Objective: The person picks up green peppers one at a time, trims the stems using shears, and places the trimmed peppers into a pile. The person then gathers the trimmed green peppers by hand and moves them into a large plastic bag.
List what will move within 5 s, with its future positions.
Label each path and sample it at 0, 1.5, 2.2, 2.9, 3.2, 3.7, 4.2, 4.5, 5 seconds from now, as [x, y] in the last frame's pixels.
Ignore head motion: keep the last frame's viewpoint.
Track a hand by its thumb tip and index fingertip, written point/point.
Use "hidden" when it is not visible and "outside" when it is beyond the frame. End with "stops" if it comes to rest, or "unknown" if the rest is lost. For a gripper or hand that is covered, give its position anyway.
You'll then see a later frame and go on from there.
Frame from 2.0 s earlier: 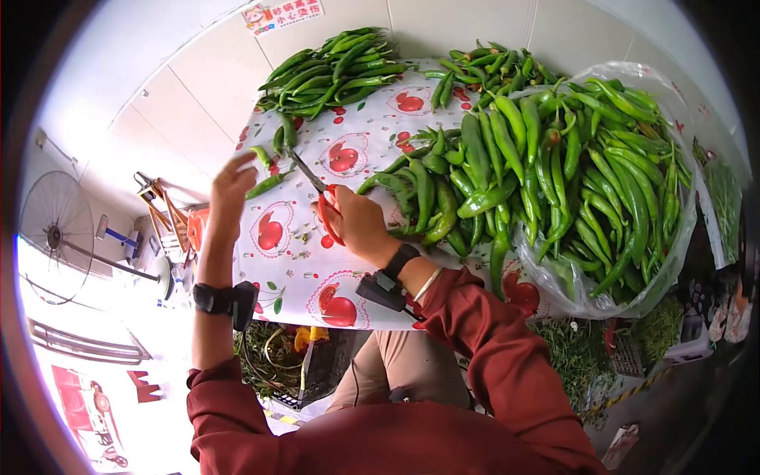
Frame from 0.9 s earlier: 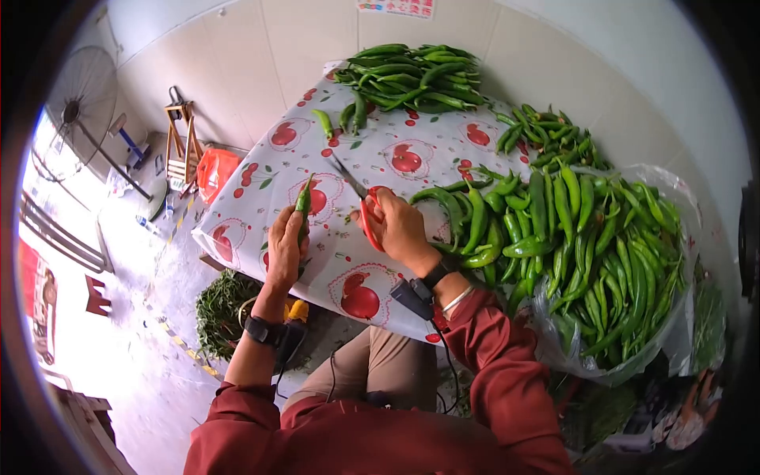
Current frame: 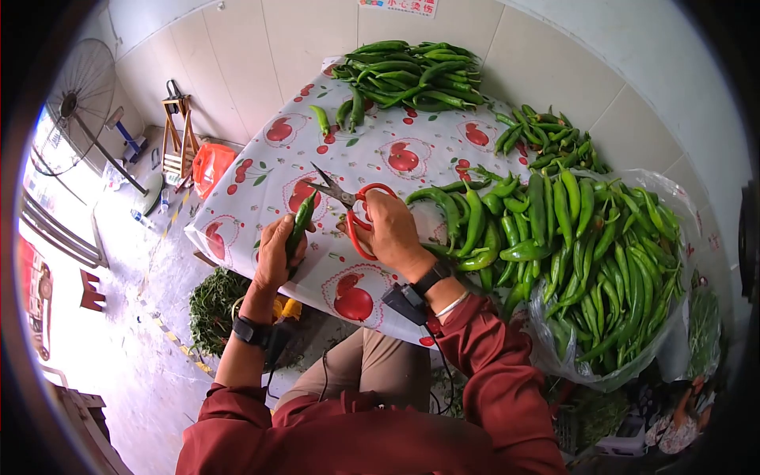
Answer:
red-handled shears: [350, 203] [384, 183] [382, 183] [385, 185] [386, 185] [369, 192] [369, 194] [363, 198] [356, 203]
short green pepper: [302, 221] [336, 113] [362, 109] [328, 176] [318, 195] [290, 199] [288, 193] [277, 187] [285, 198]
small light green pepper: [321, 119] hidden hidden hidden [328, 194] [312, 193] stops
long dark green pepper: [357, 108] [357, 108] [367, 109] [329, 166] [300, 182] [298, 174] stops
left hand: [287, 214]/[311, 229] [318, 128]/[343, 100] [342, 112]/[376, 100] [322, 194]/[318, 169] [316, 207]/[316, 174] [298, 198]/[291, 184] [301, 195]/[286, 180] [294, 191]/[295, 186] [299, 205]/[309, 213]
right hand: [343, 225]/[365, 205] [372, 193]/[385, 201] [370, 195]/[383, 202] [371, 195]/[385, 201] [371, 195]/[382, 200] [355, 210]/[381, 202] [357, 209]/[380, 205] [354, 216]/[373, 199] [356, 220]/[372, 199]

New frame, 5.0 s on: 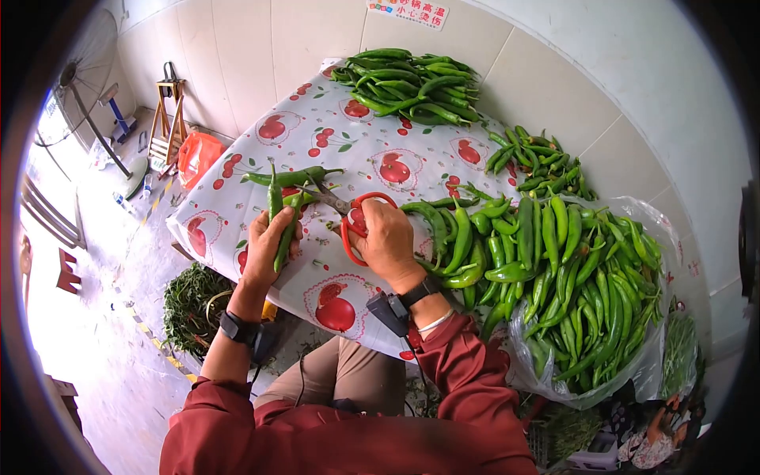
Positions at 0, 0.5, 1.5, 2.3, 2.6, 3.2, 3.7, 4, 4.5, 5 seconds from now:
red-handled shears: [346, 211] [347, 210] [364, 202] [356, 207] [357, 208] [362, 204] [361, 203] [362, 201] [363, 200] [371, 196]
short green pepper: [274, 199] [283, 200] [299, 197] [276, 204] [281, 205] [279, 197] [279, 168] [286, 166] [247, 177] [253, 196]
small light green pepper: [299, 199] [299, 199] [319, 196] [311, 199] [315, 202] [306, 191] [300, 171] [301, 175] [279, 180] [288, 199]
long dark green pepper: [291, 178] [291, 178] [291, 178] [291, 178] [291, 178] [291, 178] [304, 176] [307, 174] [296, 184] [308, 202]
left hand: [288, 208]/[297, 217] [296, 209]/[302, 221] [302, 210]/[296, 190] [298, 213]/[286, 201] [302, 215]/[290, 203] [294, 209]/[289, 191] [282, 187]/[278, 168] [284, 185]/[281, 166] [277, 193]/[275, 184] [279, 216]/[286, 206]
right hand: [344, 229]/[362, 209] [345, 227]/[363, 210] [357, 211]/[370, 213] [342, 227]/[367, 209] [345, 224]/[367, 208] [351, 215]/[370, 213] [350, 217]/[371, 215] [350, 217]/[370, 213] [349, 215]/[372, 214] [351, 212]/[380, 203]

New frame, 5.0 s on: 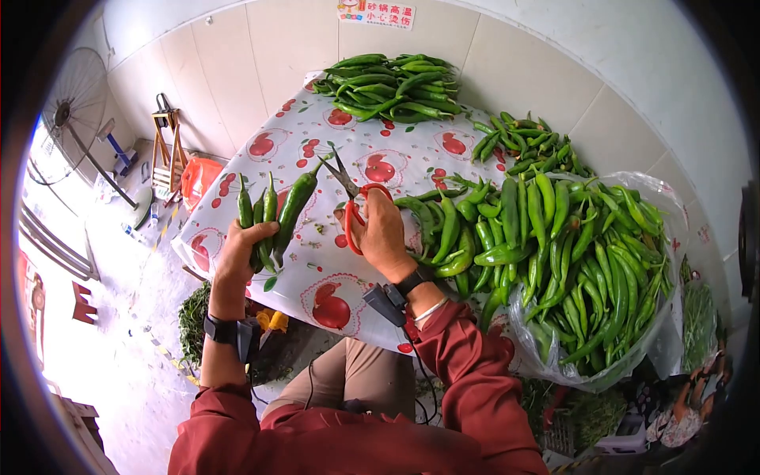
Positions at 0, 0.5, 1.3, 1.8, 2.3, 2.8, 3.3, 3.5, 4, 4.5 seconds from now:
red-handled shears: [354, 197] [352, 198] [349, 203] [333, 172] [333, 180] [333, 182] [327, 185] [321, 185] [331, 181] [346, 209]
short green pepper: [245, 209] [254, 218] [298, 148] [560, 144] [580, 163] hidden hidden hidden hidden hidden
small light green pepper: [270, 207] [277, 214] [320, 146] [582, 160] [589, 176] hidden hidden hidden hidden hidden
long dark green pepper: [293, 209] [301, 217] [343, 152] [582, 188] [591, 213] stops
left hand: [269, 225]/[277, 215] [277, 231]/[286, 221] [317, 165]/[333, 163] [583, 169]/[580, 173] [598, 187]/[593, 173] [591, 187]/[575, 161] [589, 195]/[560, 149] [590, 188]/[558, 145] [580, 168]/[551, 150] [551, 87]/[537, 73]
right hand: [336, 214]/[364, 202] [344, 210]/[363, 206] [345, 214]/[360, 210] [345, 252]/[347, 237] [351, 283]/[355, 269] [349, 282]/[354, 269] [334, 251]/[344, 244] [337, 259]/[349, 253] [339, 246]/[343, 238] [346, 215]/[356, 206]

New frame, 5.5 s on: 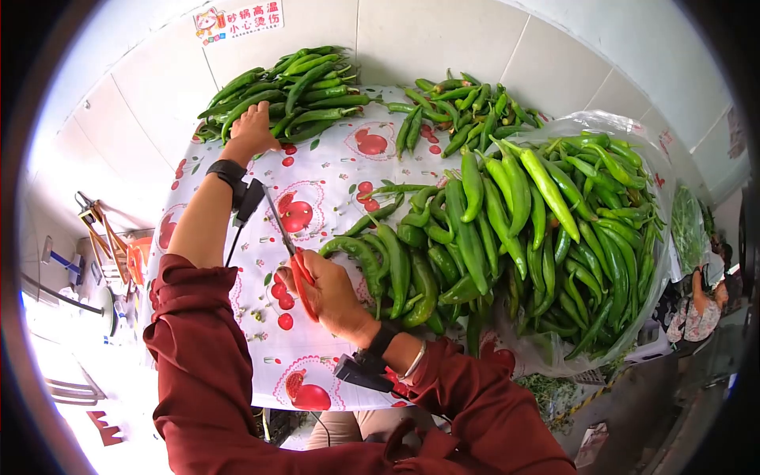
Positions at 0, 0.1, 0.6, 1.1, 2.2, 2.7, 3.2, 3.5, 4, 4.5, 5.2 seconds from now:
bunch of green peppers: [249, 122] [247, 120] [244, 128] [246, 135] [230, 249] [279, 269] stops
handful of green peppers: hidden hidden hidden hidden [311, 123] [311, 123] [324, 127] [325, 126] [315, 134] [308, 140] [251, 170]
left hand: [275, 149]/[265, 104] [271, 148]/[263, 108] [266, 153]/[261, 116] [269, 154]/[262, 122] [232, 283]/[217, 221] [286, 177]/[270, 125] [338, 143]/[326, 94] [337, 144]/[325, 96] [329, 147]/[325, 102] [324, 153]/[318, 109] [240, 195]/[234, 153]

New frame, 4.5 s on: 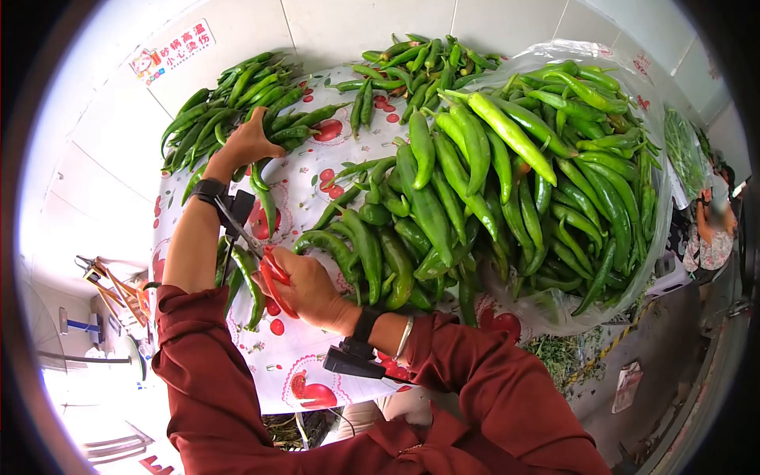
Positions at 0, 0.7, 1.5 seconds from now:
handful of green peppers: [261, 145] [211, 192] [200, 228]
left hand: [279, 153]/[265, 111] [207, 218]/[193, 180] [203, 244]/[173, 214]

